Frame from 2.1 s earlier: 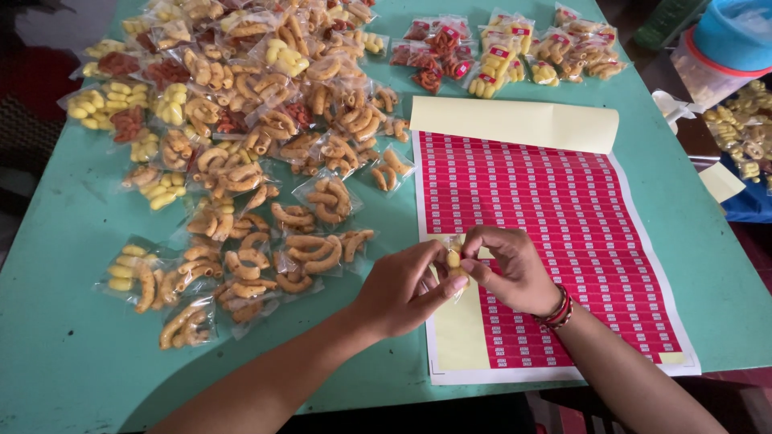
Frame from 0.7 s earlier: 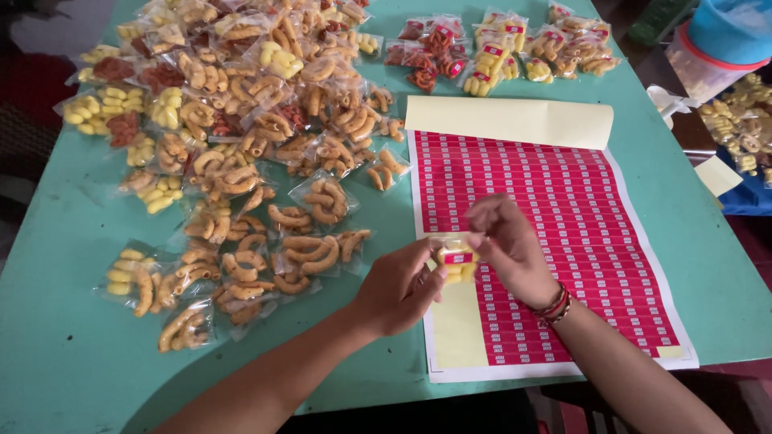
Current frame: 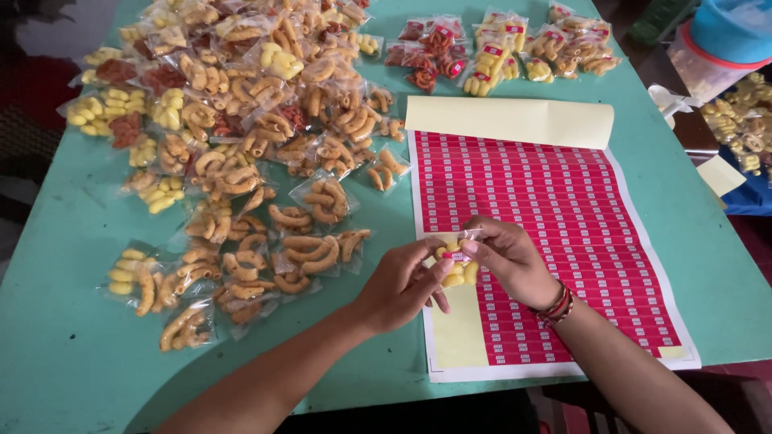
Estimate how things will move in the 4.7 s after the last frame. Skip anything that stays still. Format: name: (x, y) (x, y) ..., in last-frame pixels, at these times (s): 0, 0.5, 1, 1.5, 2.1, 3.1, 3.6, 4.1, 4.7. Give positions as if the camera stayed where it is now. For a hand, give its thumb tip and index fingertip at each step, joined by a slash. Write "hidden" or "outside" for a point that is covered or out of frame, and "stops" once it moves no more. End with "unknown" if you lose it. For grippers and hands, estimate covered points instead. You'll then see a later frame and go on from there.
clear packet of yellow snacks: (455, 262) (454, 260) (493, 217) (502, 218) (549, 35) (479, 36) stops
left hand: (448, 262)/(456, 259) (442, 260)/(457, 252) (459, 301)/(460, 234) (471, 353)/(471, 256) (471, 353)/(470, 256) (448, 301)/(471, 251) (464, 316)/(452, 250) stops
right hand: (468, 240)/(460, 254) (467, 238)/(458, 250) (512, 191)/(498, 200) (518, 205)/(500, 211) (557, 14)/(570, 3) (533, 4)/outside (486, 252)/(479, 247) (490, 266)/(479, 258) (489, 266)/(481, 263)

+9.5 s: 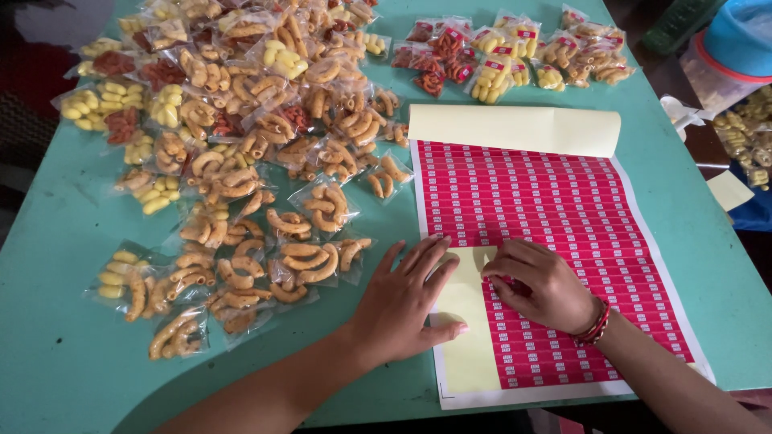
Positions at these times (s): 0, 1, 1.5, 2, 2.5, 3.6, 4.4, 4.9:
clear packet of red snacks: (293, 118) (293, 118) (293, 118) (293, 118) (293, 118) hidden hidden (306, 129)
small red label sticker: (491, 278) (498, 276) (502, 269) (512, 250) (562, 278) (602, 290) (559, 323) (438, 307)
left hand: (466, 327)/(455, 264) (465, 327)/(455, 262) (465, 327)/(455, 262) (463, 324)/(454, 262) (468, 322)/(457, 256) (310, 128)/(297, 142) (321, 114)/(292, 111) (313, 139)/(288, 133)
right hand: (493, 278)/(486, 274) (498, 274)/(494, 269) (506, 267)/(501, 263) (526, 250)/(525, 245) (577, 281)/(565, 269) (618, 299)/(602, 286) (567, 330)/(558, 325) (447, 297)/(435, 297)

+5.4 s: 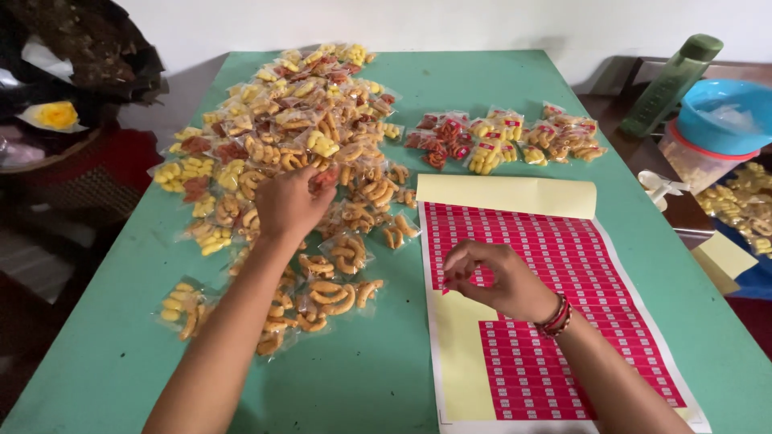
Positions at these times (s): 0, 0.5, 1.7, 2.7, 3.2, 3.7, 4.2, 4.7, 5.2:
clear packet of red snacks: (323, 180) (407, 240) (402, 263) (434, 263) (433, 268) (428, 271) (428, 269) (423, 264) (428, 268)
small red label sticker: (445, 288) (458, 274) (436, 296) (447, 283) (456, 273) stops
left hand: (332, 186)/(320, 186) (424, 237)/(412, 235) (409, 248)/(402, 261) (436, 264)/(436, 251) (439, 273)/(444, 259) (446, 288)/(437, 270) (439, 272)/(435, 263) (438, 271)/(434, 261) (439, 265)/(435, 256)
right hand: (452, 286)/(442, 272) (462, 276)/(458, 260) (440, 299)/(435, 281) (451, 283)/(447, 272) (461, 272)/(457, 259) stops

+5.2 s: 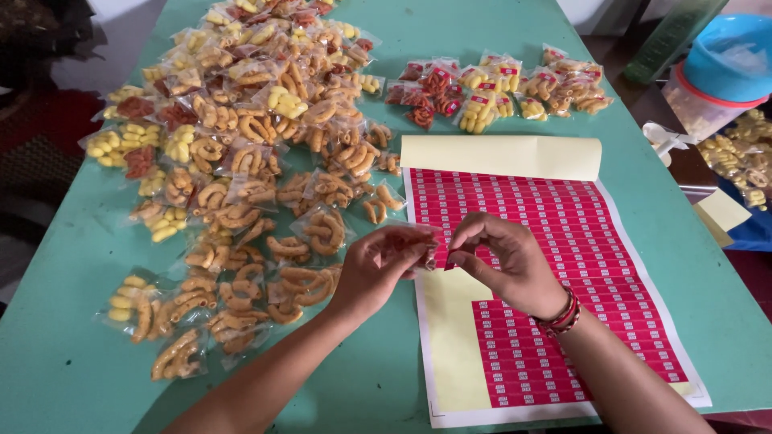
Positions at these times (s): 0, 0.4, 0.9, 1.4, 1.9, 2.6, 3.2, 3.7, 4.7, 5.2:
clear packet of red snacks: (416, 250) (422, 255) (423, 261) (432, 278) (424, 270) (427, 264) (424, 265) (424, 266) (423, 257) (431, 264)
left hand: (428, 247)/(424, 234) (436, 253)/(434, 246) (440, 256)/(434, 261) (443, 296)/(441, 272) (442, 285)/(430, 271) (432, 283)/(430, 266) (442, 293)/(432, 264) (444, 284)/(435, 268) (411, 247)/(424, 254) (423, 254)/(428, 260)
right hand: (453, 258)/(447, 247) (454, 257)/(449, 247) (454, 256)/(450, 246) (455, 255)/(452, 245) (450, 262)/(444, 254) (458, 249)/(453, 246) (446, 258)/(439, 260) (444, 259)/(437, 259) (447, 268)/(445, 265) (450, 258)/(446, 257)

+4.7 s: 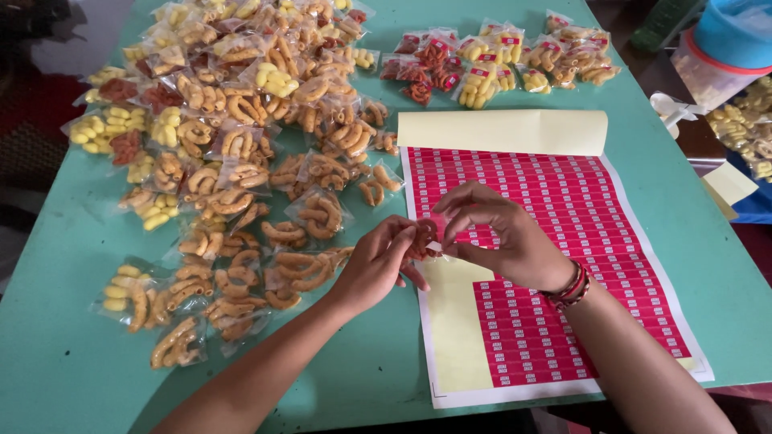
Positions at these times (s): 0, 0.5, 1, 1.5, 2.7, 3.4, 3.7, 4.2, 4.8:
left hand: (410, 229)/(423, 236) (422, 237)/(428, 242) (430, 244)/(429, 249) (422, 237)/(429, 251) (418, 239)/(429, 246) (411, 229)/(425, 238) (407, 224)/(422, 238) (403, 225)/(415, 238) (436, 267)/(426, 248)
right hand: (447, 251)/(444, 248) (450, 241)/(446, 240) (443, 244)/(438, 245) (443, 238)/(435, 242) (443, 240)/(439, 244) (436, 247)/(434, 246) (437, 247)/(436, 249) (452, 237)/(452, 233) (446, 239)/(445, 238)

